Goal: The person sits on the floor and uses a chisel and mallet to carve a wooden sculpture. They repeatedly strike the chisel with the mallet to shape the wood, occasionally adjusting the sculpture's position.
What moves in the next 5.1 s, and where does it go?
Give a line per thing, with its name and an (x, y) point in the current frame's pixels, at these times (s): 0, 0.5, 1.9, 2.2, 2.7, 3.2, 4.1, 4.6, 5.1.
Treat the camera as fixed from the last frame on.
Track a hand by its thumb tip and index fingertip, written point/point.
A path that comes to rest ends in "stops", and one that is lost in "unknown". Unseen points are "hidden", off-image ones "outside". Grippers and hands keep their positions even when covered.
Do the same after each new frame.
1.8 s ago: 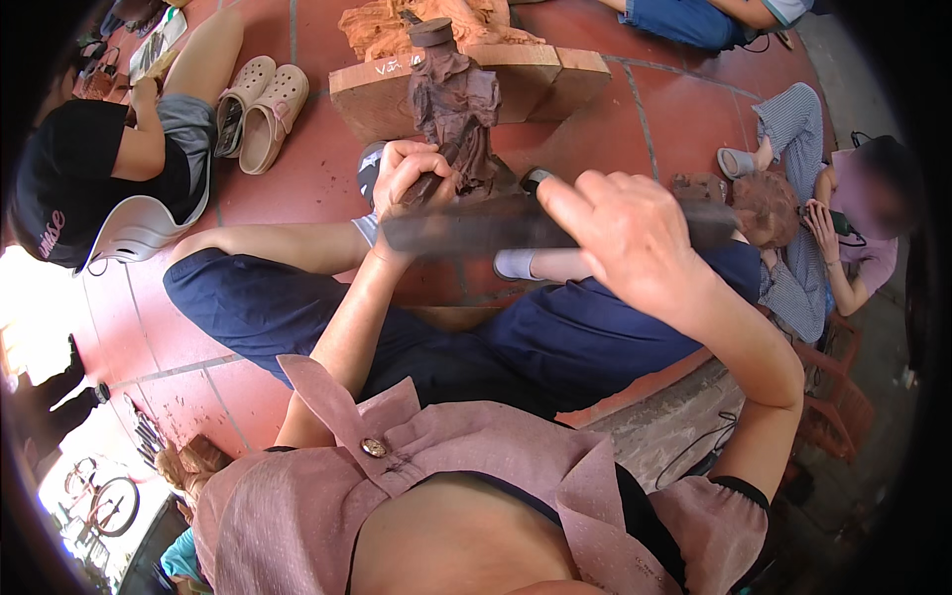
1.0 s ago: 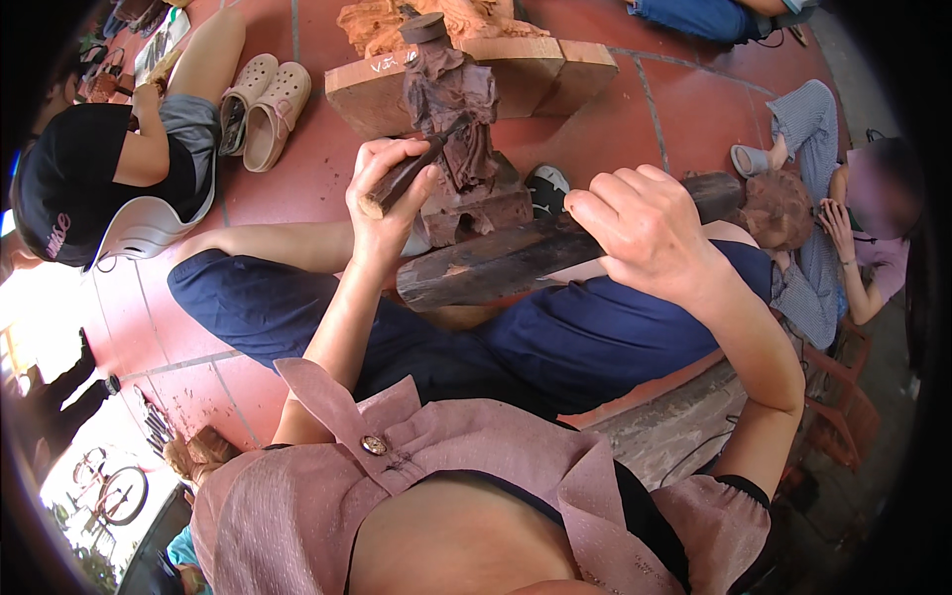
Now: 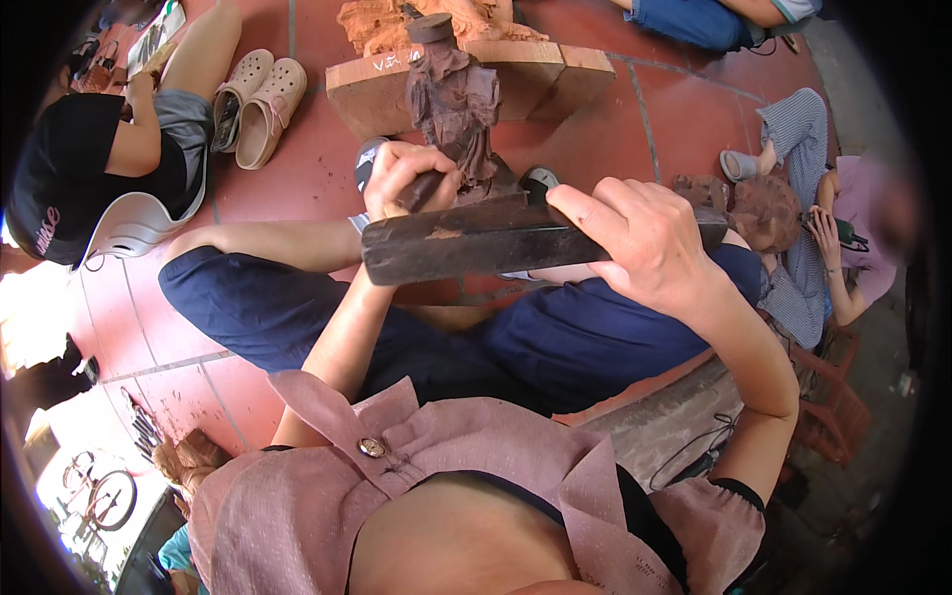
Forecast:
dark wooden mallet bar: (543, 238) (519, 253) (519, 240) (521, 226) (521, 232) (530, 247) (556, 221) (670, 77) (687, 98)
wood-handled chisel: (422, 187) (406, 168) (412, 159) (411, 163) (417, 164) (419, 187) (441, 185) (382, 89) (510, 72)
left hand: (456, 171)/(448, 163) (439, 161)/(429, 150) (446, 149)/(434, 135) (446, 150)/(435, 138) (446, 153)/(435, 144) (455, 180)/(448, 167) (473, 182)/(469, 174) (409, 100)/(400, 72) (500, 105)/(526, 87)
right hand: (586, 250)/(558, 193) (575, 259)/(532, 202) (565, 245)/(535, 185) (565, 248)/(536, 174) (559, 262)/(531, 189) (576, 253)/(527, 203) (605, 237)/(562, 185) (675, 107)/(673, 52) (676, 118)/(686, 75)

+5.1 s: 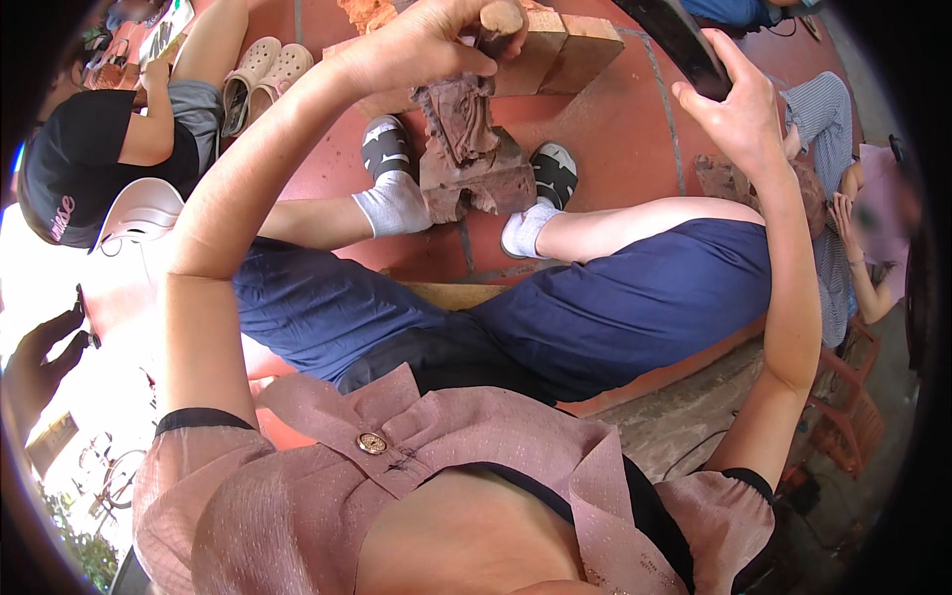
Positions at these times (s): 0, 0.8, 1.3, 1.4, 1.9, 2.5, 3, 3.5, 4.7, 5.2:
dark wooden mallet bar: (693, 59) (649, 68) (651, 47) (666, 43) (679, 41) (649, 65) (704, 78) (630, 126) (716, 158) (836, 228)
wood-handled chisel: (495, 36) (514, 64) (466, 33) (455, 2) (503, 32) (493, 50) (413, 14) outside outside outside
dark brown carved wooden statue: (463, 125) (463, 125) (463, 125) (463, 125) (463, 125) (463, 125) (463, 125) (463, 125) (455, 102) (448, 100)
left hand: (488, 70)/(513, 49) (502, 89)/(540, 64) (467, 67)/(484, 37) (462, 41)/(476, 11) (504, 66)/(531, 45) (516, 75)/(547, 40) (421, 48)/(432, 9) (342, 0)/outside (443, 22)/outside (455, 14)/outside
right hand: (682, 81)/(690, 36) (678, 91)/(674, 59) (687, 86)/(680, 41) (691, 77)/(688, 32) (697, 79)/(698, 31) (682, 91)/(674, 55) (677, 121)/(688, 103) (627, 173)/(634, 159) (644, 216)/(657, 210) (803, 234)/(822, 235)

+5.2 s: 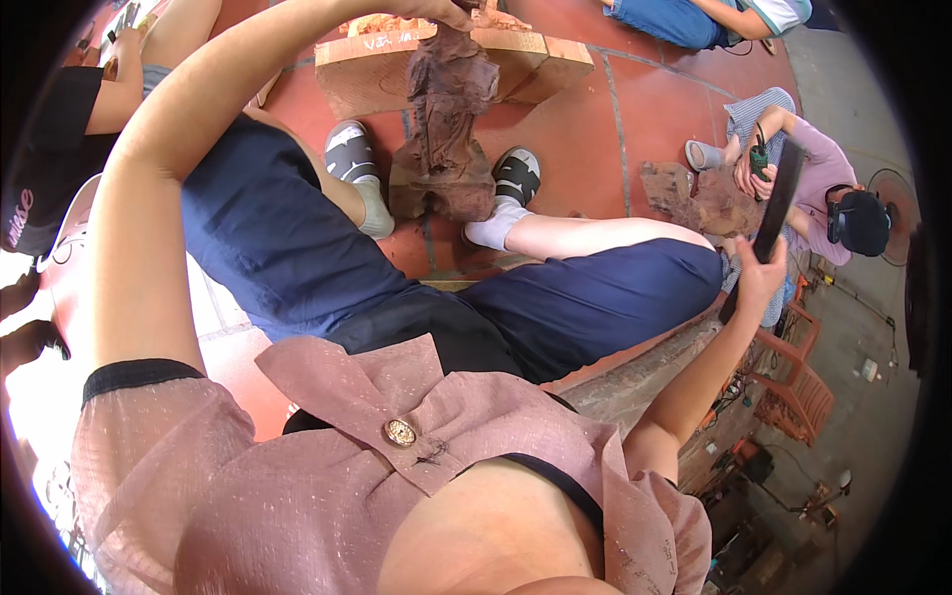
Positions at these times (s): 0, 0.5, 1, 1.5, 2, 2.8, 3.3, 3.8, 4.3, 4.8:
dark wooden mallet bar: (769, 231) (577, 111) (548, 155) (548, 157) (560, 177) stops
wood-handled chisel: (464, 4) hidden hidden hidden hidden hidden hidden (325, 21) hidden hidden
dark brown carved wooden statue: (448, 112) (436, 115) (433, 107) (431, 100) (437, 113) (418, 128) (409, 125) (410, 128) (427, 130) (426, 133)
left hand: (454, 28)/(452, 13) (377, 167)/(386, 172) (376, 202)/(382, 197) (379, 196)/(386, 188) (421, 57)/(424, 47) (425, 27)/(415, 16) (402, 22)/outside (412, 15)/outside (427, 22)/(467, 2) (425, 25)/(472, 3)
right hand: (738, 236)/(756, 236) (570, 137)/(575, 114) (553, 185)/(559, 168) (538, 175)/(549, 160) (483, 152)/(492, 161) (465, 138)/(451, 147) (443, 187)/(459, 184) (445, 183)/(449, 183) (455, 209)/(465, 206) (452, 217)/(469, 211)

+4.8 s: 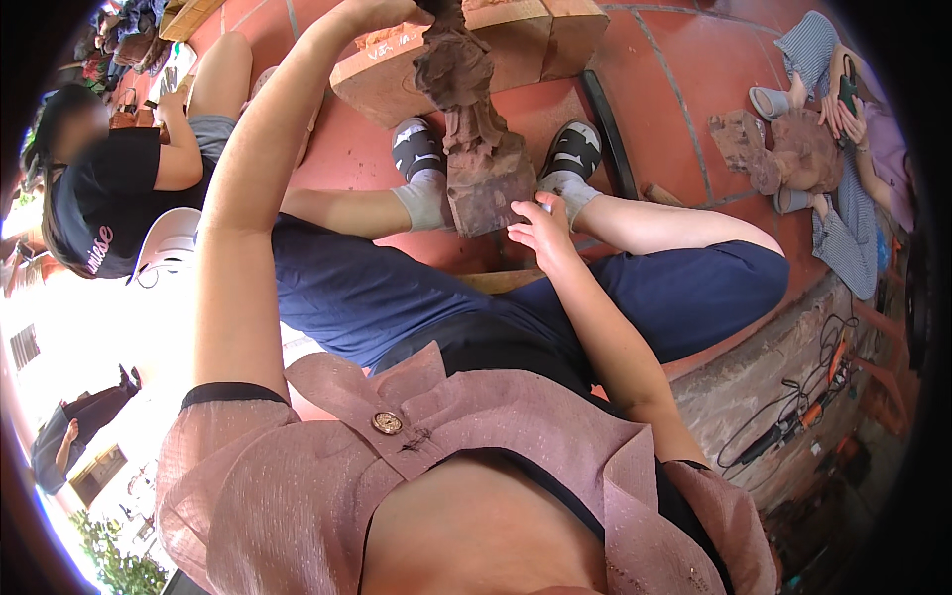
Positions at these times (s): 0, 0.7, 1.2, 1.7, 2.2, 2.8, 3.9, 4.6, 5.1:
dark wooden mallet bar: (613, 140) (613, 140) (613, 123) (673, 83) (709, 50) (701, 59) (767, 89) (706, 54) (703, 71)
wood-handled chisel: hidden (407, 9) (303, 50) (319, 66) (429, 26) (453, 23) (487, 71) (449, 23) (430, 25)
left hand: (422, 22)/outside (450, 11)/outside (261, 45)/(284, 40) (310, 65)/(299, 51) (418, 12)/outside (491, 34)/(474, 4) (513, 80)/(506, 55) (474, 46)/(463, 26) (446, 33)/(447, 5)
right hand: (511, 203)/(534, 196) (622, 142)/(635, 130) (609, 152)/(612, 141) (670, 87)/(669, 90) (684, 32)/outside (675, 52)/(677, 11) (634, 97)/(636, 64) (637, 86)/(641, 52) (658, 82)/(660, 50)

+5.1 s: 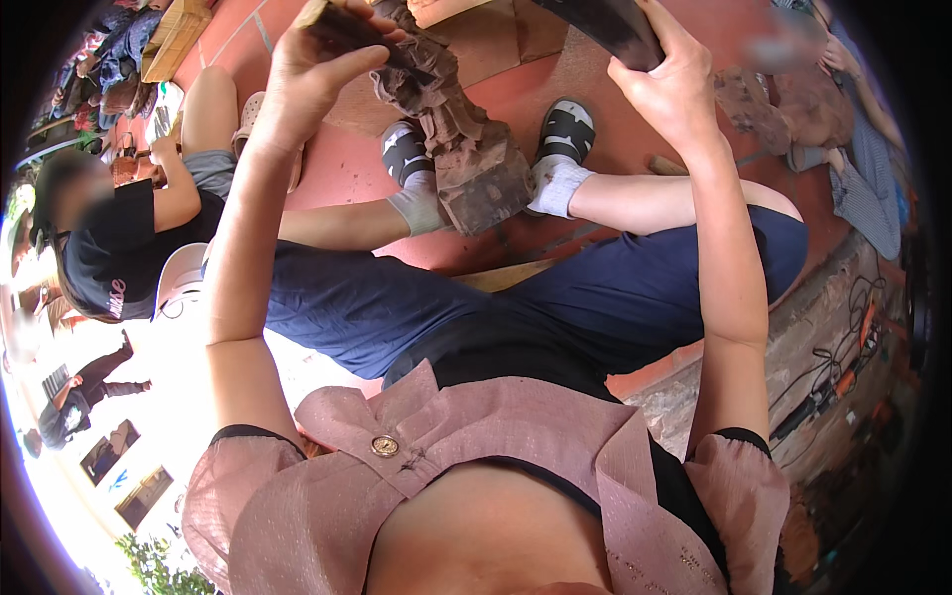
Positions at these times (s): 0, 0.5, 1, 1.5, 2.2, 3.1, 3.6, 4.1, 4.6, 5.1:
dark wooden mallet bar: (625, 33) (614, 31) (632, 38) outside outside outside outside outside outside outside
wood-handled chisel: (364, 42) (401, 34) (431, 42) (431, 45) (410, 28) (446, 14) (425, 19) (401, 12) outside outside
left hand: (383, 45)/(377, 16) (426, 66)/(434, 33) (440, 75)/(461, 35) (438, 66)/(450, 34) (426, 58)/(429, 23) (447, 52)/(458, 14) (436, 51)/(441, 10) (423, 37)/outside (454, 33)/outside (439, 16)/outside
right hand: (627, 50)/(623, 13) (624, 53)/(620, 16) (628, 31)/(618, 5) outside outside outside outside outside outside outside

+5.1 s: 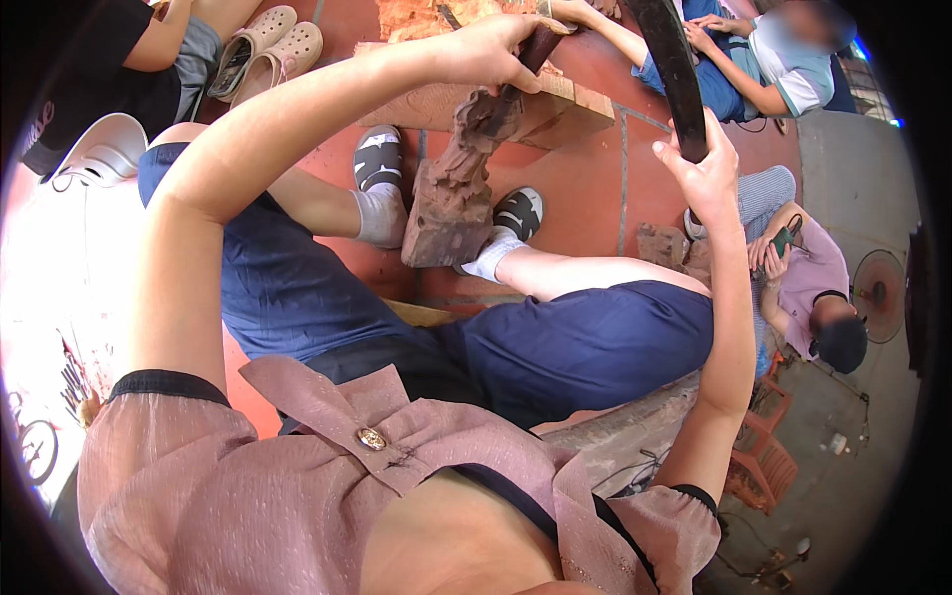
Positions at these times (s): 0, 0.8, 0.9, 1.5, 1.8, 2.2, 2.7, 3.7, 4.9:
dark wooden mallet bar: (681, 92) (701, 115) (662, 127) (643, 119) (683, 124) (680, 127) (691, 131) (677, 120) (617, 115)
wood-handled chisel: (535, 52) (548, 101) (543, 108) (511, 74) (512, 74) (535, 64) (543, 65) (515, 58) (483, 79)
left hand: (533, 85)/(561, 36) (536, 125)/(572, 86) (522, 133)/(555, 102) (507, 98)/(520, 70) (510, 101)/(526, 67) (522, 94)/(531, 63) (530, 96)/(543, 66) (510, 93)/(530, 57) (483, 111)/(496, 86)
right hand: (660, 146)/(673, 113) (660, 144)/(676, 124) (667, 148)/(676, 122) (669, 159)/(677, 119) (666, 143)/(688, 115) (655, 140)/(675, 121) (662, 145)/(680, 115) (648, 136)/(673, 104) (628, 159)/(648, 120)

